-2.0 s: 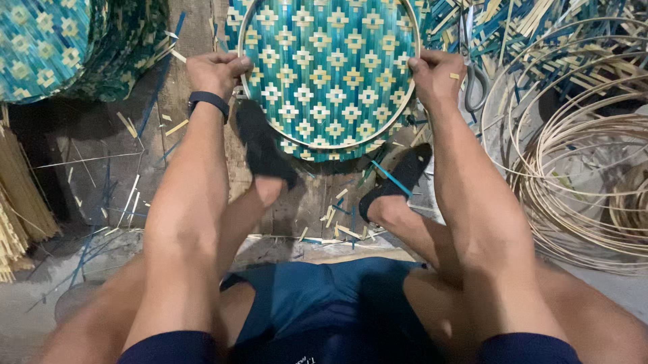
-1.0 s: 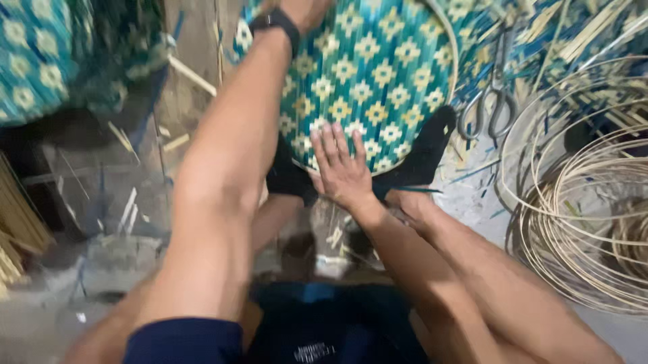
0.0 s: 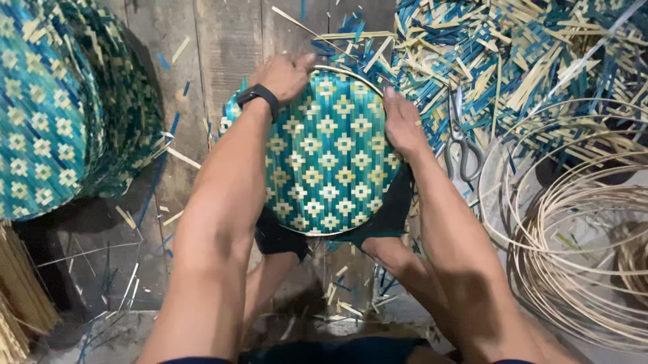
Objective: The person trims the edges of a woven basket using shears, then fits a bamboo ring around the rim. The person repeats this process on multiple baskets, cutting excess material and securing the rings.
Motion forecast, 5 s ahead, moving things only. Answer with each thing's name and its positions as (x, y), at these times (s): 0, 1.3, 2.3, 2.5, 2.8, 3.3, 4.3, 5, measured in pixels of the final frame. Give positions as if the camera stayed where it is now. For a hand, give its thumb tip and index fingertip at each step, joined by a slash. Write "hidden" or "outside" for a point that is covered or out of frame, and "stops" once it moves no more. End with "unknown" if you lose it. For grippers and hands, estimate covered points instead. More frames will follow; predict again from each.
teal patterned woven mat: (326, 152) (326, 157) (328, 142) (327, 145) (347, 187) (348, 165) (349, 175) (335, 175)
bamboo ring: (326, 151) (333, 154) (328, 142) (327, 145) (349, 174) (348, 165) (350, 175) (335, 175)
round wooden mold: hidden hidden hidden hidden (353, 151) (349, 163) (350, 173) (338, 174)
metal shears: (459, 136) (459, 136) (459, 136) (459, 136) (459, 136) (459, 136) (456, 134) (467, 149)
left hand: (311, 56)/(291, 62) (237, 118)/(253, 136) (237, 131)/(249, 127) (238, 132)/(257, 119) (222, 140)/(240, 125) (323, 170)/(283, 147) (320, 182)/(297, 150) (314, 171)/(308, 130)
right hand: (392, 93)/(387, 98) (273, 83)/(305, 76) (417, 142)/(418, 143) (413, 130)/(419, 136) (510, 141)/(469, 136) (391, 159)/(424, 123) (446, 168)/(466, 154) (441, 182)/(449, 182)

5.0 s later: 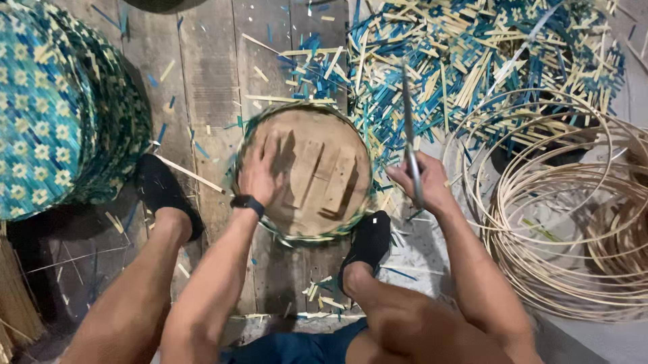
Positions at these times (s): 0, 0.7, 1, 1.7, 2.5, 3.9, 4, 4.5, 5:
teal patterned woven mat: (304, 174) (303, 173) (305, 173) (308, 179) (303, 180) (297, 179) (296, 177) (301, 178) (303, 160)
bamboo ring: (304, 174) (303, 173) (305, 173) (308, 179) (305, 179) (297, 179) (296, 177) (301, 178) (303, 160)
metal shears: (410, 142) (385, 168) (375, 151) (384, 148) (390, 148) (429, 141) (406, 159) (407, 170) (386, 170)
left hand: (286, 173)/(276, 135) (336, 207)/(334, 167) (335, 209)/(333, 168) (318, 216)/(335, 189) (306, 230)/(326, 212) (351, 202)/(314, 157) (343, 210)/(320, 161) (348, 203)/(327, 160) (362, 165)/(317, 134)
right hand: (390, 169)/(400, 171) (394, 179)/(404, 174) (388, 165)/(403, 158) (386, 160)/(400, 147) (396, 153)/(406, 144) (406, 174)/(412, 178) (379, 169)/(389, 175) (389, 183)/(404, 181) (383, 190)/(404, 183)

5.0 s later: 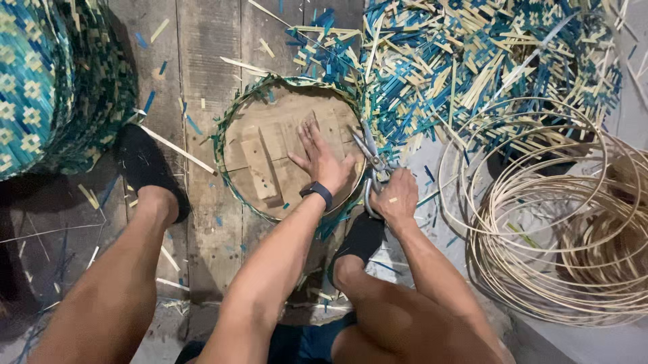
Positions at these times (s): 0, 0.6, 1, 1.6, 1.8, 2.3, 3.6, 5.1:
teal patterned woven mat: (292, 150) (293, 155) (289, 159) (290, 164) (290, 164) (292, 162) (290, 169) (290, 181)
bamboo ring: (292, 150) (293, 155) (289, 159) (290, 164) (290, 164) (292, 162) (290, 169) (290, 181)
round wooden mold: (292, 152) (293, 157) (289, 160) (290, 165) (290, 165) (292, 163) (290, 170) (290, 181)
metal shears: (375, 165) (374, 148) (369, 139) (375, 143) (371, 138) (365, 138) (365, 134) (351, 141)
left hand: (352, 159)/(309, 123) (354, 164)/(310, 125) (351, 176)/(314, 132) (339, 195)/(320, 142) (337, 195)/(321, 143) (325, 209)/(325, 157) (310, 217)/(329, 171) (320, 144)/(260, 150)
right hand: (371, 186)/(392, 180) (384, 165)/(395, 157) (381, 152)/(391, 143) (386, 159)/(395, 150) (374, 148)/(386, 137) (373, 144)/(385, 133) (377, 154)/(389, 139) (360, 153)/(378, 142)

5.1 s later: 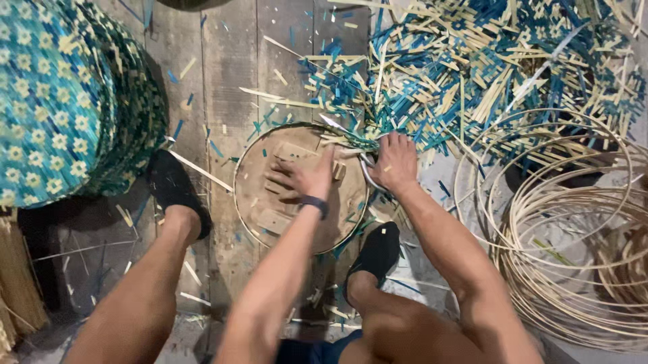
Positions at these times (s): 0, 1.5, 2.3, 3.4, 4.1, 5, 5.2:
teal patterned woven mat: (302, 188) (295, 183) (314, 182) (325, 186) (325, 164) (267, 143) (274, 144)
bamboo ring: (302, 188) (295, 183) (313, 183) (323, 186) (323, 164) (272, 142) (284, 144)
round wooden mold: (302, 188) (296, 186) (301, 193) (311, 193) (305, 167) (298, 135) (323, 140)
metal shears: (359, 148) (368, 155) (430, 141) stops
left hand: (329, 152)/(273, 160) (346, 198)/(305, 152) (350, 149)/(347, 142) (250, 156)/(246, 154) (250, 192)/(250, 191) (262, 198)/(241, 191) (282, 191)/(257, 162)
right hand: (370, 160)/(387, 148) (369, 152)/(380, 142) (364, 194)/(369, 193) (367, 208)/(375, 204) (368, 178)/(376, 171) (314, 162)/(322, 134) (316, 164)/(318, 142)

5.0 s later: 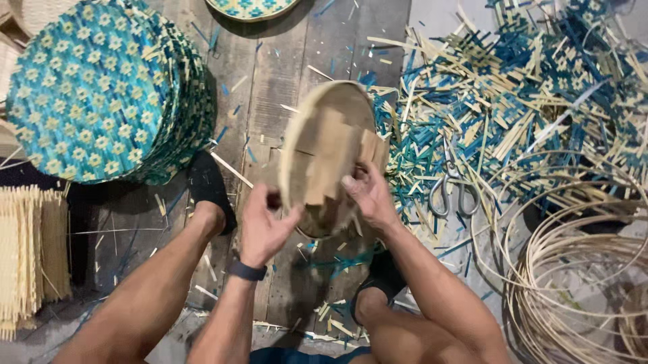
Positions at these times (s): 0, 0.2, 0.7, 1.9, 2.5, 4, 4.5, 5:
teal patterned woven mat: (322, 159) (346, 156) (366, 144) outside stops
bamboo ring: (324, 159) (350, 158) (365, 136) outside stops
round wooden mold: (334, 160) (358, 166) (399, 201) (421, 212) (337, 174) hidden hidden hidden
teal patterned woven mat: (86, 93) (86, 93) (86, 93) (86, 93) (86, 93) (337, 161) (332, 166) (332, 166)
left hand: (296, 212)/(279, 203) (321, 204)/(302, 177) (324, 165)/(316, 149) (345, 180)/(350, 195) (231, 140)/(214, 124) (280, 163)/(274, 158) (258, 161)/(236, 152) (338, 178)/(335, 166)
right hand: (347, 185)/(356, 161) (351, 185)/(353, 167) (427, 228)/(418, 204) (468, 234)/(448, 202) (388, 220)/(380, 224) (411, 176)/(423, 173) (509, 265)/(523, 261) (551, 283)/(551, 274)

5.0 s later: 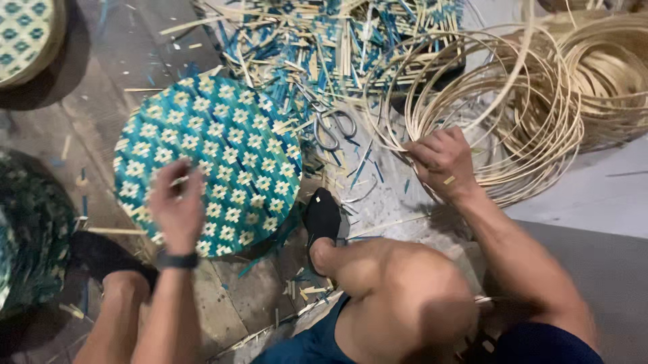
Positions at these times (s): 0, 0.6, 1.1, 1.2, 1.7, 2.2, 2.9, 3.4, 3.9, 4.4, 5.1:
bamboo ring: (471, 71) (267, 277) (316, 173) (324, 93) hidden hidden outside stops
bamboo ring: hidden hidden hidden hidden (454, 104) (409, 98) (253, 150) (224, 218) (222, 257) (272, 286) (260, 243)
left hand: (196, 175)/(186, 165) (247, 237)/(247, 225) (218, 189)/(177, 156) (204, 185)/(172, 156) (219, 189)/(210, 170) (253, 207)/(246, 189) (89, 113)/(151, 114) (171, 245)/(177, 224) (148, 249)/(191, 238) (32, 220)/(142, 268) (79, 202)/(131, 231)
right hand: (412, 156)/(406, 148) (334, 222)/(324, 207) (381, 87)/(380, 92) (445, 43)/(437, 54) (500, 123)/(523, 113) (447, 127)/(460, 129) (364, 220)/(344, 211) (250, 193)/(235, 163) (205, 227)/(223, 177) (135, 261)/(184, 218) (103, 231)/(200, 169)

